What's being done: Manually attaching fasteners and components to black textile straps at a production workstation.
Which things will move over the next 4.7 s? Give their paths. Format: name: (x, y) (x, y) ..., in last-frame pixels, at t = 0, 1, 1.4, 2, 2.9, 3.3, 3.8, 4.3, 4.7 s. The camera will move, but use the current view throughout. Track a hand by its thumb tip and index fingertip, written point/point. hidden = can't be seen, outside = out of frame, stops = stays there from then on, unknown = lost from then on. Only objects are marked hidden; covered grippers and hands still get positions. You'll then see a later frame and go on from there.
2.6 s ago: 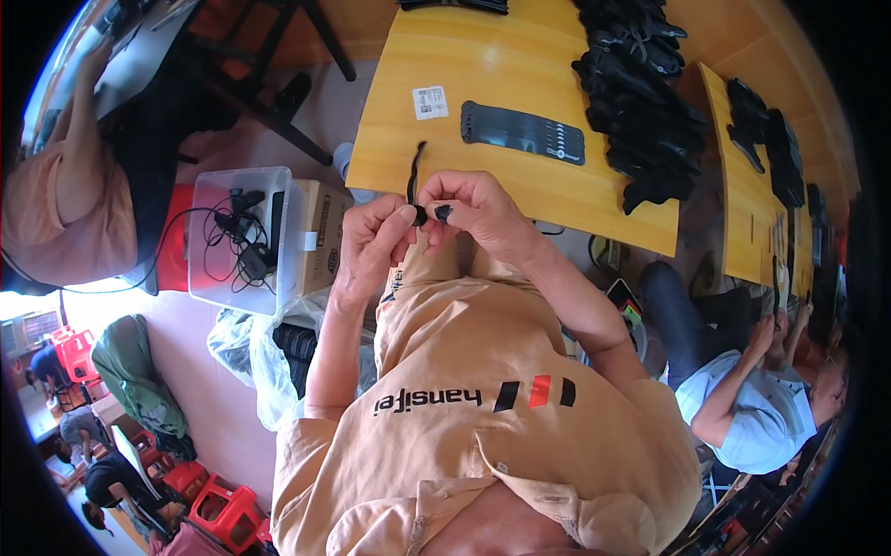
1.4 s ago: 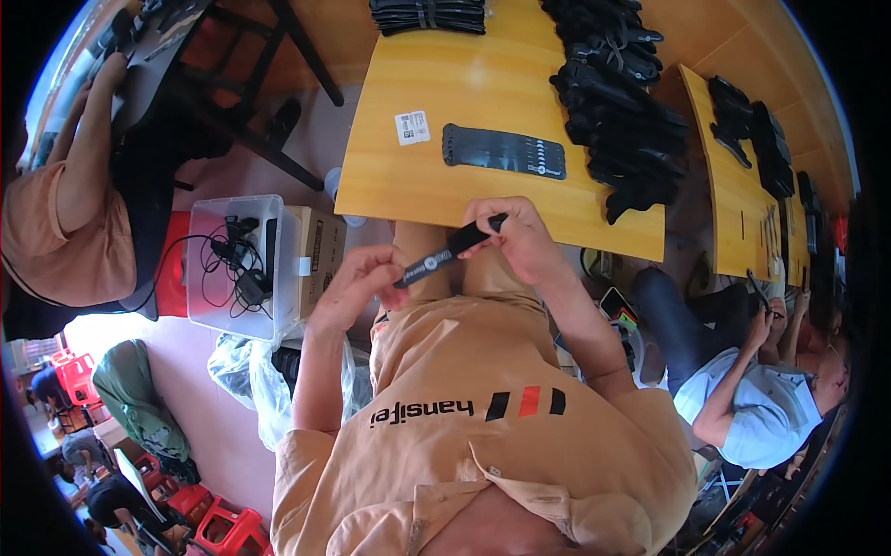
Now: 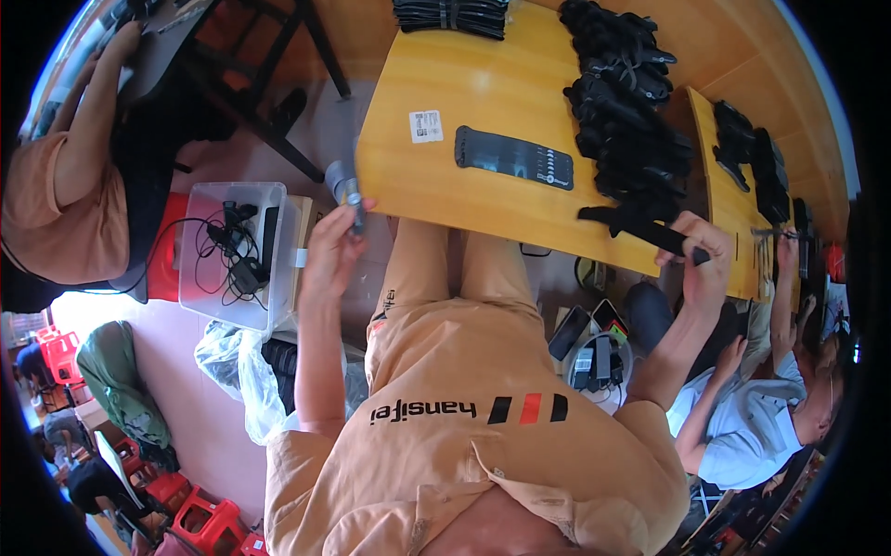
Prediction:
black hook-and-loop strap with logo: (643, 229) (554, 253) (520, 229) (515, 195) (511, 184) stops
black hook-and-loop strap with logo: (344, 188) (397, 146) stops
left hand: (353, 206)/(367, 201) (555, 257)/(557, 215) (497, 217)/(502, 214) (462, 182)/(462, 188) (459, 171)/(454, 172) stops
right hand: (696, 243)/(689, 260) (576, 275)/(574, 257) (589, 242)/(589, 219) (575, 212)/(575, 210) (574, 204)/(578, 196) stops

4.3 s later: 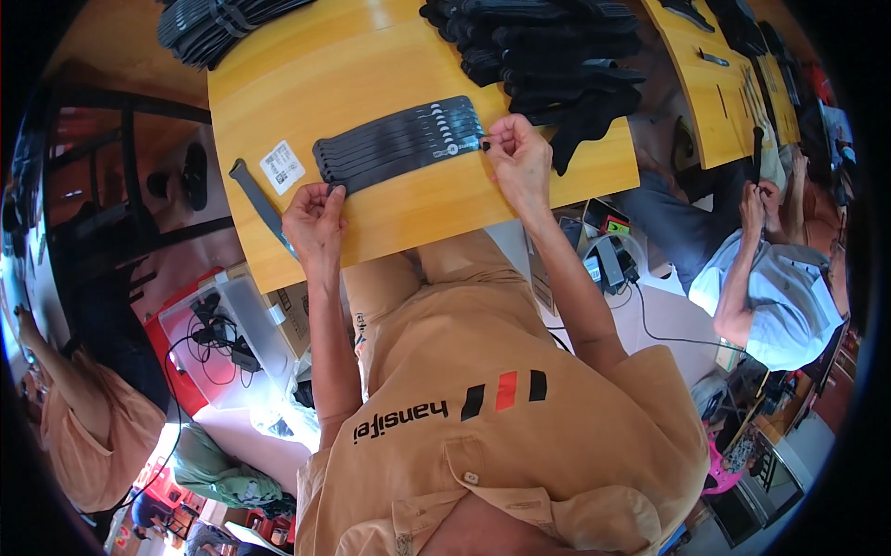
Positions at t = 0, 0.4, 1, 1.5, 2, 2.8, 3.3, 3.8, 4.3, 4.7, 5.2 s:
black hook-and-loop strap with logo: (408, 164) (408, 164) (407, 161) (408, 161) (407, 161) (407, 162) (408, 162) (408, 161) (400, 159) (406, 154) (451, 149)
left hand: (339, 186)/(336, 191) (340, 185)/(335, 190) (337, 183)/(334, 189) (336, 183)/(333, 189) (342, 187)/(333, 184) (350, 185)/(339, 184) (353, 181)/(350, 179) (352, 180)/(346, 182) (350, 185)/(350, 170) (401, 198)/(372, 155) (404, 199)/(372, 154)
right hand: (486, 143)/(492, 136) (486, 142)/(491, 136) (490, 138)/(489, 134) (489, 138)/(489, 133) (490, 140)/(490, 134) (489, 138)/(487, 132) (489, 138)/(488, 132) (476, 146)/(481, 129) (384, 171)/(389, 165) (407, 154)/(412, 161) (490, 148)/(483, 154)

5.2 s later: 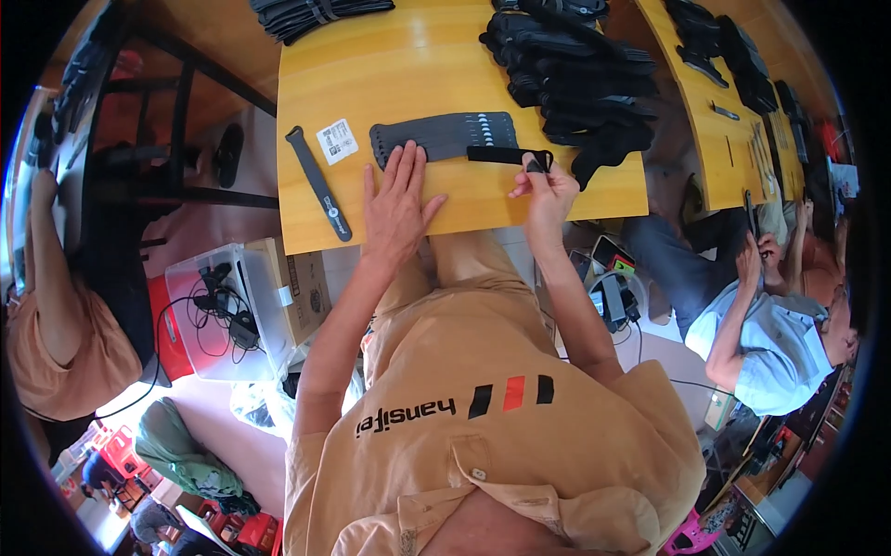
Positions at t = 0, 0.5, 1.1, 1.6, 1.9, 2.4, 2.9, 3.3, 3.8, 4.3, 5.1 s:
black hook-and-loop strap with logo: (490, 154) (583, 160) (644, 213) (494, 229) (471, 255) (458, 207) (451, 161) (452, 156) stops
left hand: (439, 195)/(419, 149) (439, 194)/(416, 150) (419, 190)/(380, 154) (432, 234)/(439, 214) (422, 238)/(441, 219) (392, 207)/(398, 208) (383, 168)/(383, 174) stops
right hand: (524, 158)/(517, 163) (640, 182)/(634, 174) (661, 206)/(658, 193) (453, 257)/(455, 235) (482, 257)/(469, 234) (527, 196)/(517, 196) (516, 158)/(511, 154) (518, 158)/(516, 150) stops

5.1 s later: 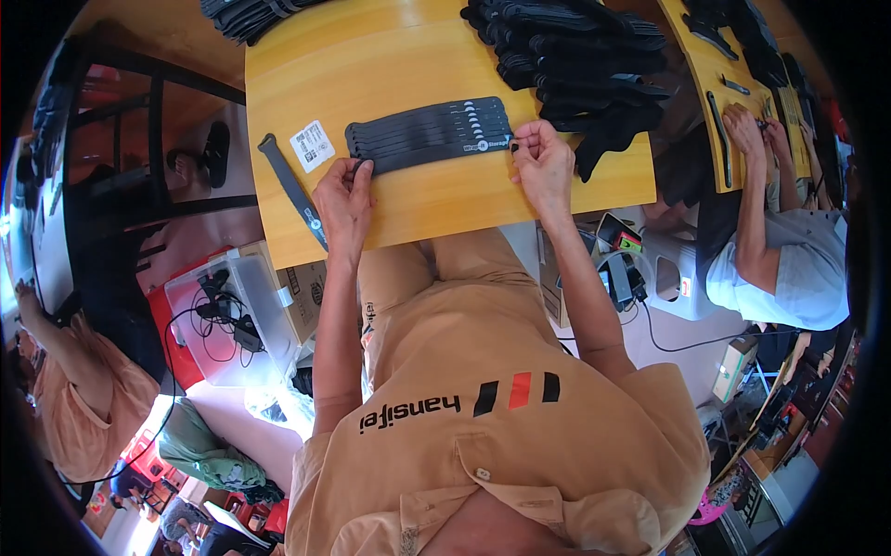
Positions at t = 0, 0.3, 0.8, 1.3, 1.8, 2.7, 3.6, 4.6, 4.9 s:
black hook-and-loop strap with logo: (436, 154) (436, 153) (437, 154) (438, 154) (433, 163) (417, 177) stops
black hook-and-loop strap with logo: (291, 186) (291, 186) (291, 186) (291, 186) (291, 186) (291, 186) (321, 204) (277, 253) (291, 248)
left hand: (369, 161)/(365, 169) (368, 163)/(359, 170) (369, 166)/(358, 175) (368, 163)/(356, 170) (369, 157)/(344, 146) (435, 161)/(375, 123) (335, 262)/(355, 252) (342, 269)/(351, 254) (349, 267)/(360, 255)
right hand: (519, 145)/(518, 137) (518, 144)/(517, 136) (516, 144)/(517, 135) (513, 144)/(516, 137) (525, 143)/(523, 130) (473, 117)/(469, 79) (363, 248)/(341, 239) (388, 280)/(373, 278) (392, 275)/(381, 272)

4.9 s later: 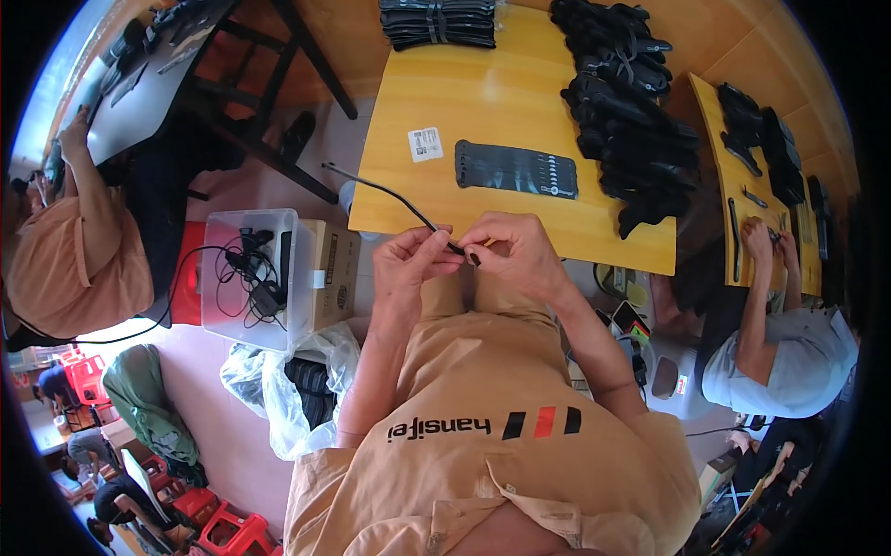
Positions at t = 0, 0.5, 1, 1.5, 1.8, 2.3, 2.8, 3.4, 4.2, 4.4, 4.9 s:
black hook-and-loop strap with logo: (397, 197) (375, 204) (400, 185) (405, 176) (411, 168) (418, 174) (436, 181) (408, 191) (416, 235) (442, 250) (443, 266)
left hand: (440, 230)/(447, 229) (430, 240)/(418, 234) (423, 256)/(415, 236) (414, 249)/(408, 232) (417, 246)/(412, 230) (427, 245)/(415, 225) (423, 248)/(412, 231) (419, 246)/(408, 256) (413, 243)/(418, 277) (413, 241)/(413, 285) (431, 250)/(429, 283)
right hand: (472, 251)/(464, 244) (460, 247)/(452, 243) (437, 247)/(433, 240) (431, 241)/(429, 236) (436, 238)/(435, 232) (439, 239)/(442, 233) (437, 242)/(434, 237) (425, 245)/(423, 244) (429, 252)/(429, 263) (449, 237)/(447, 260) (445, 252)/(441, 266)

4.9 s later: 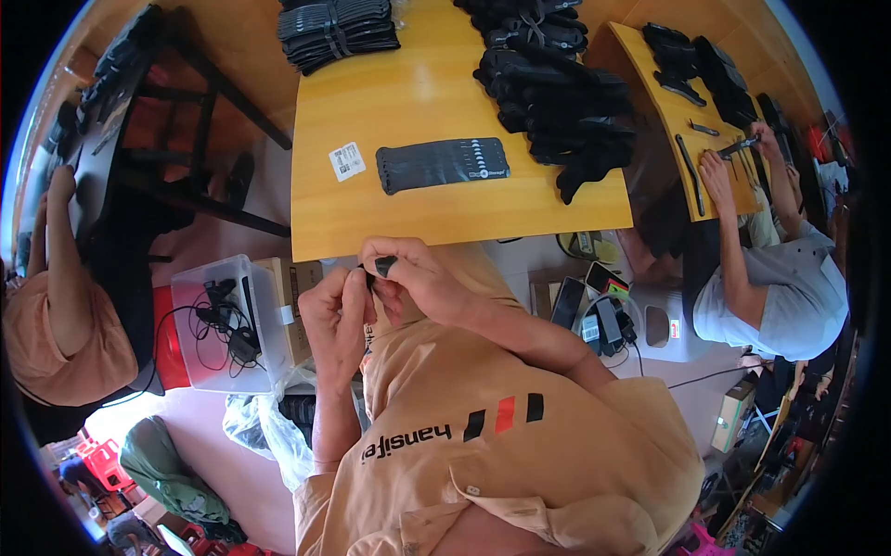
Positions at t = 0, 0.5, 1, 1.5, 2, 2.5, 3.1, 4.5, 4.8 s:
black hook-and-loop strap with logo: (373, 282) (436, 211) (393, 141) (329, 167) stops
black hook-and-loop strap with logo: (368, 285) (283, 287) (198, 317) (227, 323) (323, 230) (363, 271) (439, 211) (447, 193) (446, 193)
left hand: (359, 269)/(367, 301) (212, 314)/(224, 350) (175, 355)/(189, 363) (200, 357)/(221, 363) (369, 314)/(389, 314) (317, 257)/(329, 245) (380, 216)/(384, 210) (389, 197)/(386, 197) (389, 197)/(385, 198)
right hand: (374, 268)/(374, 282) (499, 185)/(491, 186) (408, 94)/(400, 105) (346, 220)/(336, 200) (329, 261)/(323, 281) (410, 283)/(416, 300) (509, 207)/(502, 205) (514, 193)/(511, 177) (513, 192)/(514, 178)

